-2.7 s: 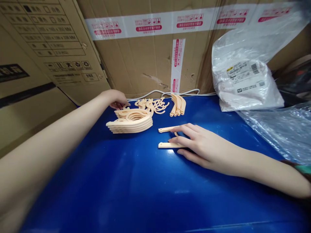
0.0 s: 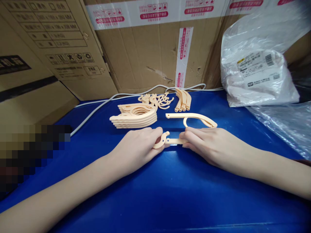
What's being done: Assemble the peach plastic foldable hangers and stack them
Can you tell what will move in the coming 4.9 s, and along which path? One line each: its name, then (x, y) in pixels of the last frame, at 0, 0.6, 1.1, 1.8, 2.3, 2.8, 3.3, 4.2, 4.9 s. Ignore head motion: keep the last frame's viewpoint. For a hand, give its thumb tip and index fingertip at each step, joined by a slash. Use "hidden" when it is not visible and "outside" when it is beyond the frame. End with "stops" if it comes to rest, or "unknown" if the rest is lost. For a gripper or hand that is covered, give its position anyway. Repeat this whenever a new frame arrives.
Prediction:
small peach hanger end piece: (161, 140) (162, 137) (165, 135) (165, 142) (166, 143) (167, 143) (168, 141) (168, 144) (166, 144)
left hand: (167, 144)/(153, 147) (168, 143)/(156, 148) (166, 138)/(160, 146) (169, 146)/(162, 152) (169, 146)/(161, 152) (168, 146)/(161, 153) (167, 145)/(163, 151) (173, 148)/(158, 147) (174, 149)/(158, 147)
right hand: (185, 145)/(187, 147) (186, 143)/(186, 142) (188, 144)/(190, 145) (185, 145)/(192, 146) (185, 144)/(185, 141) (185, 147)/(181, 147) (183, 146)/(181, 147) (180, 149)/(177, 147) (181, 150)/(179, 151)

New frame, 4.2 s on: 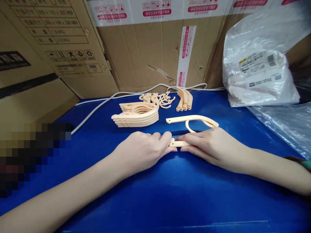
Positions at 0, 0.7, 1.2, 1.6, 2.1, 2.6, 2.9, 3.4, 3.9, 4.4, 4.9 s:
right hand: (183, 148)/(179, 146) (183, 149)/(181, 150) (184, 149)/(177, 147) (184, 149)/(177, 148) (183, 151)/(177, 152) (185, 152)/(176, 152) (185, 150)/(177, 146) (185, 150)/(175, 147) (185, 152)/(176, 153) (186, 150)/(175, 148) (186, 150)/(175, 147)

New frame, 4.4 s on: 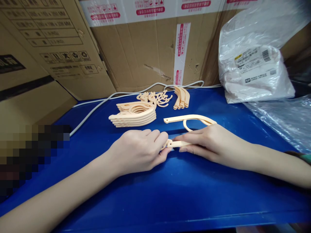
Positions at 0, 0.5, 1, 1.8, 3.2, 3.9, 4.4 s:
peach foldable hanger body: (196, 123) (197, 122) (197, 123) (187, 122) (196, 124) (197, 125) (200, 127)
small peach hanger end piece: (167, 144) (164, 145) (165, 147) (165, 155) (163, 132) (181, 144) (183, 143)
left hand: (169, 147)/(157, 148) (169, 145)/(157, 149) (168, 145)/(157, 149) (172, 158)/(158, 156) (161, 162)/(163, 160) (166, 151)/(169, 152) (170, 156)/(172, 151)
right hand: (182, 147)/(172, 146) (182, 148)/(172, 145) (182, 147)/(171, 144) (188, 136)/(182, 131) (203, 115)/(188, 116) (201, 119)/(191, 120) (201, 119)/(191, 123)

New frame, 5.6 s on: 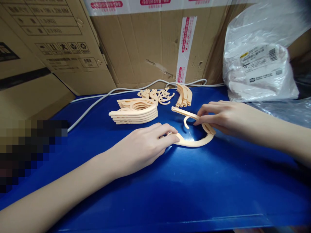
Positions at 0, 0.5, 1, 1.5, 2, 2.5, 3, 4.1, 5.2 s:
peach foldable hanger body: (206, 131) (208, 133) (196, 144) (179, 141) (175, 136) stops
small peach hanger end piece: (180, 137) (177, 135) (178, 126) hidden hidden hidden hidden hidden hidden
left hand: (166, 143)/(179, 142) (173, 145)/(174, 142) (174, 147)/(177, 139) (178, 152)/(181, 139) (179, 153)/(179, 132) (177, 147)/(176, 129) (172, 141)/(174, 130) stops
right hand: (204, 122)/(195, 126) (213, 124)/(197, 129) (204, 135)/(193, 139) (188, 150)/(187, 143) (184, 148)/(186, 146) (186, 149)/(182, 148) (162, 80)/(157, 80) (145, 96)/(150, 92) (145, 89)/(153, 89)

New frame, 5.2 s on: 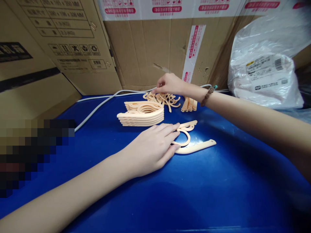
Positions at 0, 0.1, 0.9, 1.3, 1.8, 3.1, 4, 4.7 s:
peach foldable hanger body: (185, 139) (185, 139) (185, 139) (185, 139) (183, 139) (186, 133) stops
small peach hanger end piece: hidden hidden (167, 104) (169, 101) hidden (213, 125) (207, 127) (211, 130)
left hand: (180, 146)/(181, 135) (180, 146)/(181, 135) (180, 146)/(181, 135) (180, 146)/(180, 136) (174, 142)/(180, 132) (194, 142)/(188, 143) (192, 139)/(189, 141) (193, 142)/(193, 140)
right hand: (152, 92)/(160, 93) (152, 92)/(160, 93) (154, 101)/(168, 99) (159, 95)/(166, 97) unknown

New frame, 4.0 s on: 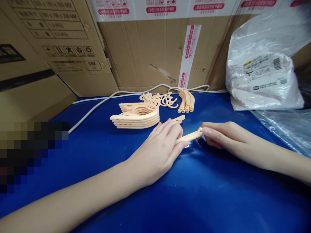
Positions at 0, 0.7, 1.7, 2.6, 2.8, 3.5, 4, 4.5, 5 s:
peach foldable hanger body: (181, 133) (182, 135) (184, 135) (184, 138) (184, 138) (184, 140) (182, 151) (174, 155) (174, 159)
small peach hanger end piece: (202, 130) (206, 133) (206, 134) (212, 141) (212, 142) (216, 146) (221, 163) (220, 169) (217, 168)
left hand: (186, 143)/(183, 144) (187, 146)/(188, 143) (187, 145)/(185, 145) (187, 150)/(185, 148) (188, 150)/(185, 148) (188, 152)/(184, 152) (186, 152)/(185, 154) (173, 141)/(183, 132) (175, 142)/(182, 131)
right hand: (200, 133)/(211, 145) (203, 141)/(211, 146) (203, 142)/(212, 145) (205, 144)/(216, 146) (205, 144)/(216, 146) (203, 149)/(220, 154) (204, 168)/(225, 169) (202, 188)/(217, 176) unknown

